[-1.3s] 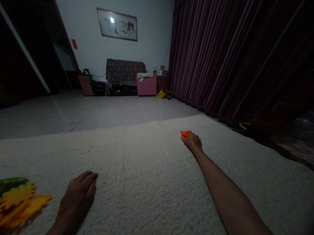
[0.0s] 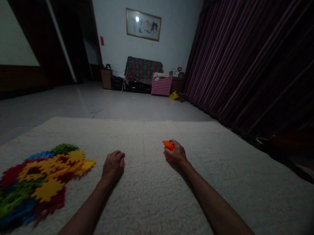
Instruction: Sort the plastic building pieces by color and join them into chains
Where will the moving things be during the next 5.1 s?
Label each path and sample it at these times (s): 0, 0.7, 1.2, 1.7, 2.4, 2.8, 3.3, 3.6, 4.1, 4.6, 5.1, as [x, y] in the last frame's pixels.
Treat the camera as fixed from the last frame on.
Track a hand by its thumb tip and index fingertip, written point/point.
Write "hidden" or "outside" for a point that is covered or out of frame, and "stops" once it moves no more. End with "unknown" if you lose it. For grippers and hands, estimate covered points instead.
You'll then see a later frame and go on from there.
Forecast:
stack of orange building pieces: [169, 145] [137, 165] [139, 171] [138, 171] [136, 167] [135, 166] [139, 166] [138, 166] [139, 168] [128, 167] [120, 168]
left hand: [122, 158]/[125, 156] [126, 157]/[131, 155] [131, 161]/[135, 156] [133, 163]/[138, 158] [137, 166]/[136, 154] [132, 166]/[133, 151] [134, 166]/[137, 153] [138, 170]/[138, 153] [134, 172]/[134, 157] unknown
right hand: [167, 148]/[168, 142] [132, 173]/[134, 155] [135, 182]/[138, 161] [135, 179]/[138, 160] [136, 177]/[140, 158] [136, 176]/[142, 157] [137, 173]/[144, 156] [139, 172]/[145, 155] [148, 181]/[145, 164] [134, 176]/[133, 163] [125, 177]/[125, 163]

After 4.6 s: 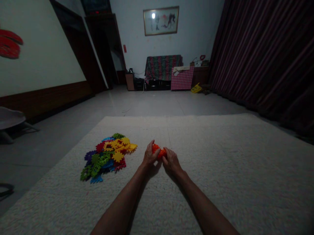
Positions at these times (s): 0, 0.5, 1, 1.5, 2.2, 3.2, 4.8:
stack of orange building pieces: [158, 151] [153, 151] [153, 152] [156, 152] [123, 140] [119, 143] hidden
right hand: [164, 157]/[163, 148] [158, 157]/[157, 147] [159, 157]/[156, 150] [159, 157]/[157, 149] [130, 154]/[130, 143] [127, 143]/[128, 136] [110, 138]/[112, 133]

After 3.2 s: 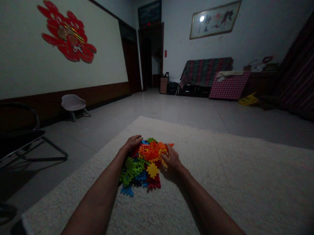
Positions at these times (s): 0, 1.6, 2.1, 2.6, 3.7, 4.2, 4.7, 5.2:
pile of multicolored building pieces: [143, 165] [140, 164] [138, 162] [135, 161] [131, 162] [131, 165] stops
right hand: [162, 154]/[163, 144] [145, 142]/[146, 136] unknown

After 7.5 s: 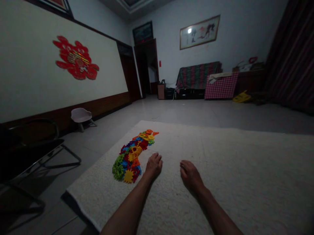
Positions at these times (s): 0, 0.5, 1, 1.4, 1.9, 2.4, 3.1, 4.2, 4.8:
bunch of red and yellow building pieces: hidden hidden hidden hidden [135, 154] [138, 153] [143, 152] [162, 156] [168, 155]

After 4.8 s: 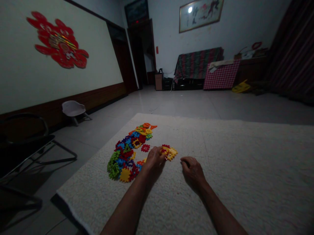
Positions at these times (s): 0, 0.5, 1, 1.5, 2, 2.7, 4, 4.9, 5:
bunch of red and yellow building pieces: [168, 153] [169, 153] [169, 153] [177, 150] [181, 148] [181, 148] [179, 148] [199, 154] [199, 154]
left hand: [164, 156]/[165, 152] [152, 151]/[154, 148] [158, 149]/[160, 146] [168, 149]/[171, 146] [169, 149]/[174, 146] [175, 150]/[177, 143] [176, 151]/[179, 146] unknown
right hand: [183, 162]/[180, 161] [183, 162]/[180, 161] [184, 162]/[180, 160] [179, 158]/[177, 147] [185, 159]/[188, 147] [192, 157]/[185, 150] [184, 165]/[183, 148] [205, 157]/[204, 152] unknown

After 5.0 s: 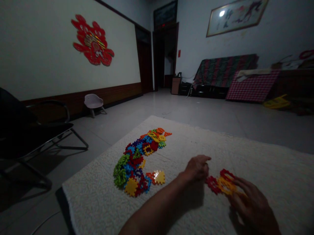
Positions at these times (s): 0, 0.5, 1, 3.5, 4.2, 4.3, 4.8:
pile of multicolored building pieces: [137, 159] [137, 159] hidden [209, 174] [211, 191] [211, 194] [215, 194]
bunch of red and yellow building pieces: [231, 187] [234, 192] [245, 200] stops
left hand: [205, 166]/[210, 159] [148, 128]/[149, 130] unknown

